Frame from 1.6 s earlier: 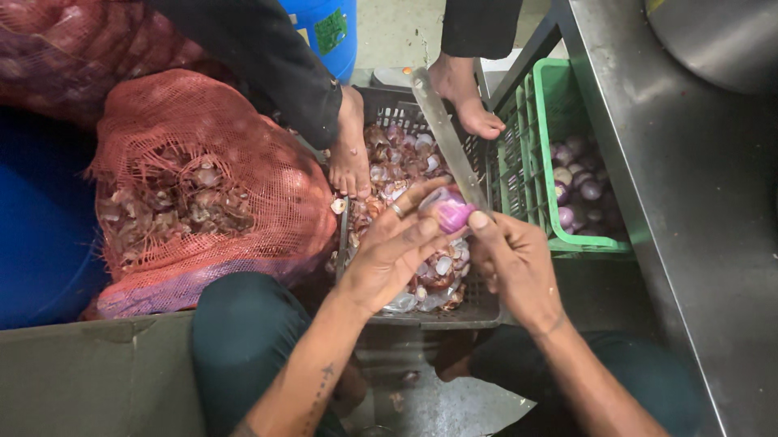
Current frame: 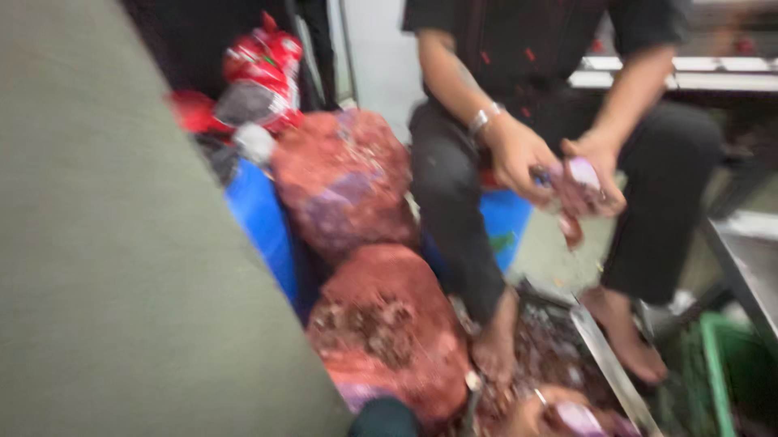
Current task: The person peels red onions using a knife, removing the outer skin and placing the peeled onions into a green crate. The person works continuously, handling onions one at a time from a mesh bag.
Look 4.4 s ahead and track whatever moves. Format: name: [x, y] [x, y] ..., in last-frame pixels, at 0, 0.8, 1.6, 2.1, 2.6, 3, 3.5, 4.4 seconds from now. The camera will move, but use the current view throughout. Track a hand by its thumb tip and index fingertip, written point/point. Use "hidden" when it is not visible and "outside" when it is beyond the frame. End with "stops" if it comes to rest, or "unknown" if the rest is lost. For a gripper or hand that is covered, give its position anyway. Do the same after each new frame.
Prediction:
long steel knife: [614, 370] [577, 378] [581, 375] [635, 373] [582, 378] [592, 376] [572, 391] [585, 383]
purple red onion: [574, 420] [573, 422] [570, 413] [559, 399] [569, 410] [576, 417] [576, 423] [568, 420]
left hand: [577, 429]/[581, 400] outside/[574, 403] [572, 426]/[570, 393] [547, 393]/[574, 381] [553, 406]/[577, 390] [558, 424]/[590, 396] outside/[581, 390] outside/[585, 400]
right hand: [613, 397]/[618, 392] outside/[599, 433] outside outside [598, 436]/outside outside outside outside/[605, 436]

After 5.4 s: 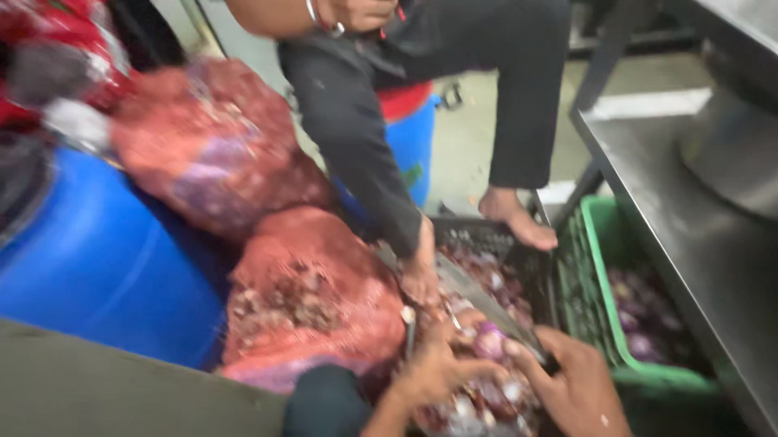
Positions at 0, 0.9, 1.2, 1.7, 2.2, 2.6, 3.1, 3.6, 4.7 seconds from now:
long steel knife: [489, 306] [555, 324] [531, 294] [483, 311] [494, 306] [486, 306] [486, 306] [539, 298] [504, 298]
purple red onion: [489, 342] [467, 327] [475, 331] [483, 346] [484, 339] [485, 339] [488, 342] [478, 332] [478, 339]
left hand: [498, 375]/[481, 320] [488, 357]/[480, 303] [492, 362]/[478, 296] [493, 370]/[486, 320] [491, 364]/[488, 316] [496, 368]/[495, 310] [498, 369]/[493, 319] [503, 373]/[482, 303] [502, 383]/[481, 316]
right hand: [512, 350]/[529, 357] [578, 338]/[572, 381] [539, 339]/[554, 348] [502, 354]/[525, 368] [516, 344]/[526, 364] [512, 345]/[527, 382] [512, 346]/[518, 378] [560, 343]/[564, 389] [526, 352]/[536, 371]

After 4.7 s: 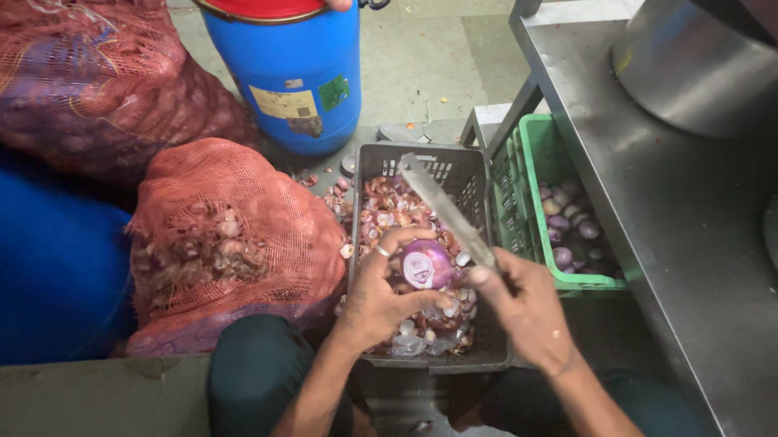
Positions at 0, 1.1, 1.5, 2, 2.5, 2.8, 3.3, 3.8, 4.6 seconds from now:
long steel knife: [452, 218] [433, 234] [433, 237] [446, 221] [418, 254] [460, 228] [411, 325] [422, 357] [410, 379]
purple red onion: [425, 265] [430, 278] [432, 278] [422, 265] [418, 275] [426, 264] [445, 210] [566, 260] [566, 260]
left hand: [451, 306]/[428, 239] [451, 313]/[438, 255] [455, 316]/[442, 257] [452, 305]/[427, 241] [438, 303]/[424, 250] [450, 288]/[423, 243] [481, 241]/[463, 208] [445, 261]/[444, 250] [289, 239]/[290, 238]
right hand: [475, 272]/[485, 290] [454, 276]/[471, 285] [457, 273]/[477, 289] [483, 260]/[482, 285] [450, 281]/[478, 300] [498, 255]/[513, 300] [435, 360]/[447, 340] [449, 393]/[463, 365] [437, 409]/[452, 369]

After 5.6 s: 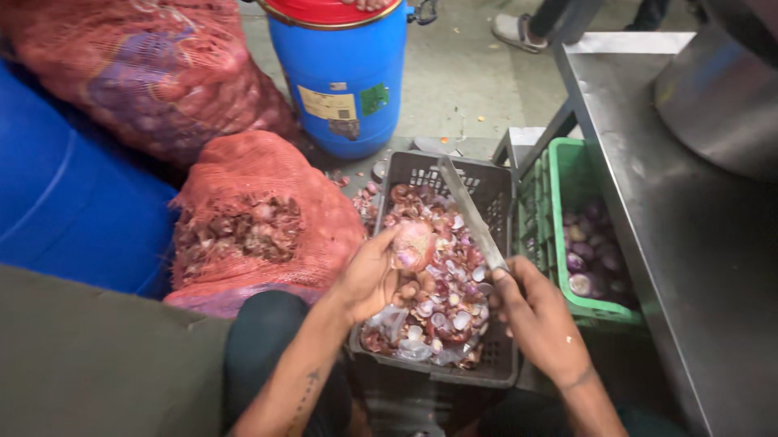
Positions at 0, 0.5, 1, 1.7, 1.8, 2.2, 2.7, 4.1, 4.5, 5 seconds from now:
long steel knife: [475, 222] [444, 228] [432, 227] [434, 231] [434, 233] [428, 234] [414, 245] [451, 196] [418, 225] [427, 221]
pale pink onion: [412, 245] [420, 256] [431, 273] [431, 274] [432, 276] [429, 271] [432, 262] [449, 256] [429, 277] [431, 262]
left hand: [397, 226]/[426, 256] [410, 225]/[437, 239] [422, 242]/[444, 245] [421, 258]/[432, 259] [422, 260]/[434, 259] [417, 248]/[435, 259] [418, 240]/[443, 253] [436, 227]/[463, 246] [420, 237]/[437, 242] [430, 235]/[441, 243]
right hand: [499, 277]/[491, 287] [441, 290]/[468, 290] [422, 297]/[449, 285] [426, 298]/[456, 290] [425, 298]/[456, 289] [426, 292]/[445, 279] [425, 286]/[436, 290] [469, 247]/[471, 249] [448, 266]/[448, 256] [461, 267]/[458, 256]

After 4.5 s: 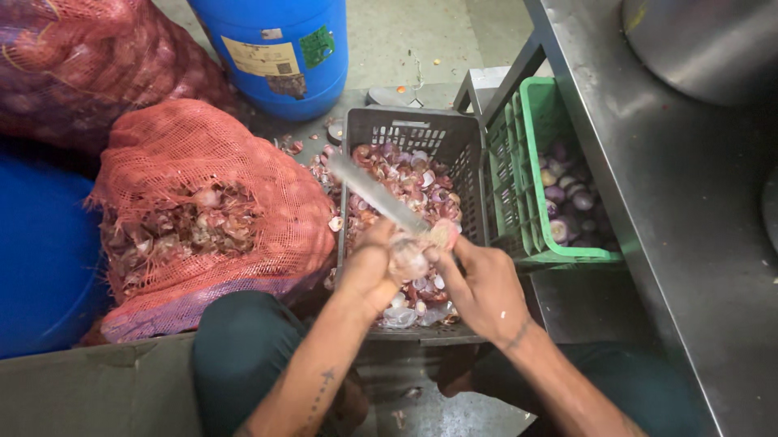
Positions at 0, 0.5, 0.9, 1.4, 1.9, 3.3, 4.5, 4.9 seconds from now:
long steel knife: [389, 204] [400, 198] [393, 220] [468, 169] [431, 190] [441, 183] [426, 186] [448, 165]
pale pink onion: [408, 257] [408, 241] [409, 218] [427, 223] [439, 237] [448, 241] stops
left hand: [393, 213]/[413, 216] [405, 211]/[418, 216] [392, 214]/[414, 211] [418, 236]/[422, 201] [437, 256]/[433, 216] [427, 255]/[451, 210] [443, 259]/[445, 208] [441, 245]/[457, 219]
right hand: [431, 250]/[429, 236] [446, 250]/[440, 236] [446, 261]/[441, 251] [461, 246]/[495, 242] [469, 256]/[479, 249] [441, 278]/[479, 268] [468, 240]/[478, 283] [477, 230]/[471, 238]

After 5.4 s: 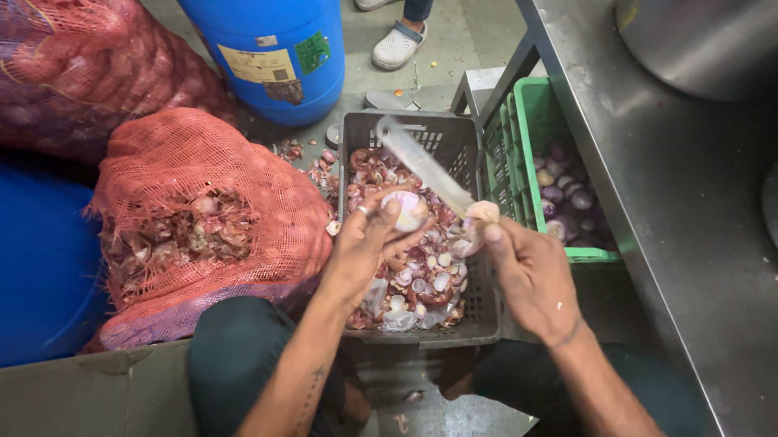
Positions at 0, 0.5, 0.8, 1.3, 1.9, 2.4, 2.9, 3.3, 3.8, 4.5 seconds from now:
long steel knife: [434, 176] [442, 179] [438, 173] [441, 177] [435, 180] [414, 204] [474, 159] [440, 175] [417, 207] [414, 224]
pale pink onion: [405, 211] [439, 225] [443, 236] [437, 239] [435, 238] [430, 242] [429, 225] [436, 231] [433, 244] [436, 246]
left hand: [391, 206]/[407, 192] [427, 244]/[432, 214] [442, 271]/[430, 222] [449, 279]/[449, 209] [445, 278]/[441, 211] [447, 275]/[439, 217] [431, 246]/[431, 204] [428, 239]/[438, 202] [409, 232]/[437, 213] [413, 236]/[444, 212]
right hand: [489, 228]/[481, 240] [460, 239]/[471, 244] [462, 236]/[477, 251] [470, 240]/[477, 264] [467, 240]/[472, 260] [460, 248]/[480, 279] [477, 234]/[480, 234] [447, 248]/[459, 235] [450, 264]/[486, 262] [453, 255]/[475, 261]

